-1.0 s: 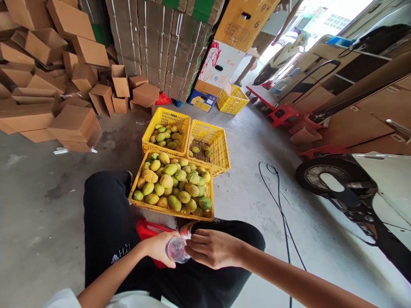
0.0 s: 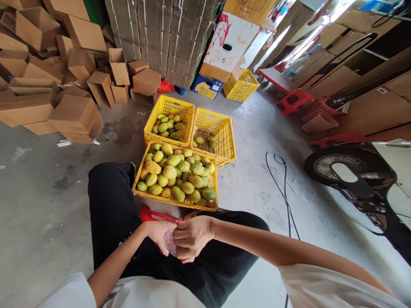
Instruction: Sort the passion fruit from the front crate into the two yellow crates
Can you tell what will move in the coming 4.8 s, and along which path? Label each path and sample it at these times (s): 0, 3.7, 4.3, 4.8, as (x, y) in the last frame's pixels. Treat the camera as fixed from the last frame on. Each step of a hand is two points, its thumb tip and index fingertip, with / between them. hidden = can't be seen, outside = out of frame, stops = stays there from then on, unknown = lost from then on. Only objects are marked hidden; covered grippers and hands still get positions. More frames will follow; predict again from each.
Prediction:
left hand: (167, 268)/(176, 242) (166, 234)/(166, 229) (156, 170)/(157, 164) (154, 179)/(160, 167)

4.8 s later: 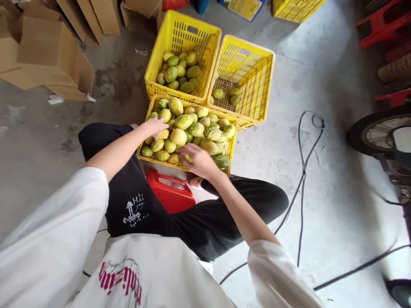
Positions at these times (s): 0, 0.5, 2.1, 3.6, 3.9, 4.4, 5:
wrinkled yellow passion fruit: (162, 133) (171, 122) (181, 131) (191, 144) (193, 144) (190, 144) (188, 142)
green passion fruit: hidden hidden (220, 152) (214, 149) (216, 148) (210, 148) (211, 155)
left hand: (158, 144)/(165, 130) (176, 129)/(176, 118) (182, 116)/(188, 115) (197, 134)/(196, 130) (195, 129)/(197, 131) (196, 131)/(195, 129) (191, 128)/(192, 128)
right hand: (183, 157)/(180, 157) (152, 148)/(150, 151) (212, 154)/(213, 137) (214, 137)/(213, 141) (214, 137)/(210, 139) (213, 135)/(206, 140) (203, 147)/(209, 145)

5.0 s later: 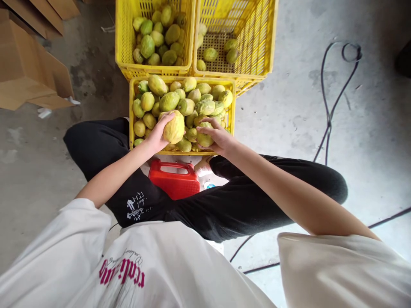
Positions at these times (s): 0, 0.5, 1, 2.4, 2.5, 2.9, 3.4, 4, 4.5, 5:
wrinkled yellow passion fruit: (173, 127) (180, 126) (180, 132) (181, 133) (182, 133) (181, 133) stops
green passion fruit: (205, 134) (200, 131) (203, 132) (201, 131) (201, 131) (202, 130) (199, 128) stops
left hand: (175, 109)/(178, 109) (178, 116)/(177, 106) (186, 124)/(183, 113) (190, 129)/(182, 116) stops
right hand: (193, 129)/(201, 123) (193, 122)/(200, 119) (188, 127)/(197, 121) (198, 124)/(201, 122) (197, 125)/(200, 122) (188, 128)/(197, 121) (195, 119)/(197, 116) (192, 123)/(194, 115) (195, 118)/(194, 115) (188, 126)/(192, 116)

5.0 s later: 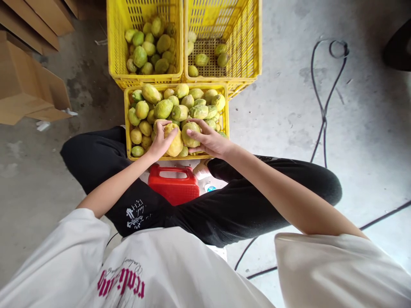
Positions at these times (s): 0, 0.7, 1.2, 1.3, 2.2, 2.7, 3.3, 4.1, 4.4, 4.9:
wrinkled yellow passion fruit: (173, 139) (171, 127) (175, 132) (175, 132) (177, 130) (174, 126) (177, 126) (175, 125) (172, 123) (175, 126)
green passion fruit: (191, 134) (191, 130) (194, 131) (194, 130) (197, 130) (195, 127) (197, 128) (195, 128) (192, 127) (195, 125)
left hand: (176, 128)/(168, 124) (171, 115)/(177, 117) (175, 123)/(178, 125) (173, 123)/(177, 125) (171, 120)/(176, 122) (171, 117)/(177, 111) (175, 119)/(178, 116) (168, 117)/(175, 112) (169, 114)/(174, 109) (167, 120)/(176, 114)
right hand: (181, 134)/(185, 122) (186, 129)/(189, 118) (183, 135)/(188, 120) (185, 129)/(189, 119) (190, 122)/(190, 122) (189, 120)/(190, 121) (195, 115)/(195, 120) (191, 117)/(191, 120) (186, 120)/(188, 122) (186, 121)/(195, 117)

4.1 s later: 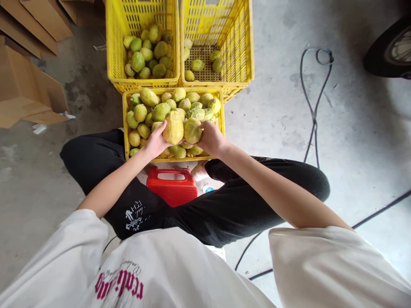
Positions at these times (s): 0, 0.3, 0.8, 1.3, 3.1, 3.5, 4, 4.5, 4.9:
left hand: (167, 120)/(173, 115) (167, 116)/(172, 112) (165, 122)/(173, 116) (174, 126)/(173, 116) (172, 126)/(174, 118) (175, 125)/(176, 118) (174, 126)/(179, 121) (165, 118)/(174, 117) (174, 121)/(172, 117)
right hand: (188, 119)/(188, 122) (183, 122)/(185, 124) (184, 124)/(192, 119) (186, 131)/(187, 121) (185, 127)/(187, 121) (181, 135)/(186, 121) (188, 126)/(190, 117) (185, 126)/(196, 118) (184, 128)/(191, 119)

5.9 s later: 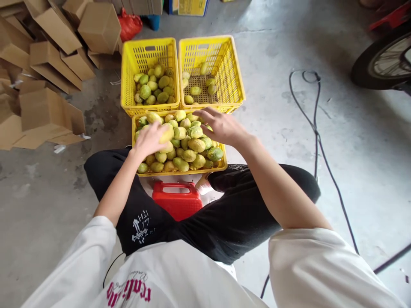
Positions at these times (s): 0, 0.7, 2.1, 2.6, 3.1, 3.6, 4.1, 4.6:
wrinkled yellow passion fruit: (165, 133) (143, 70) stops
pale yellow passion fruit: (166, 146) (165, 145) hidden (171, 140) (167, 139) (172, 141) (175, 142) (171, 142)
yellow-green passion fruit: (196, 145) (196, 145) (184, 141) (191, 138) (191, 142) (194, 141) (197, 140) (193, 140)
left hand: (167, 146)/(170, 134) (163, 154)/(159, 137) unknown
right hand: (198, 128)/(189, 116) (204, 153)/(198, 147) (179, 145)/(180, 135) (195, 128)/(181, 131) (184, 133)/(174, 136) (188, 135)/(178, 137) (189, 129)/(183, 130) (193, 127)/(186, 128)

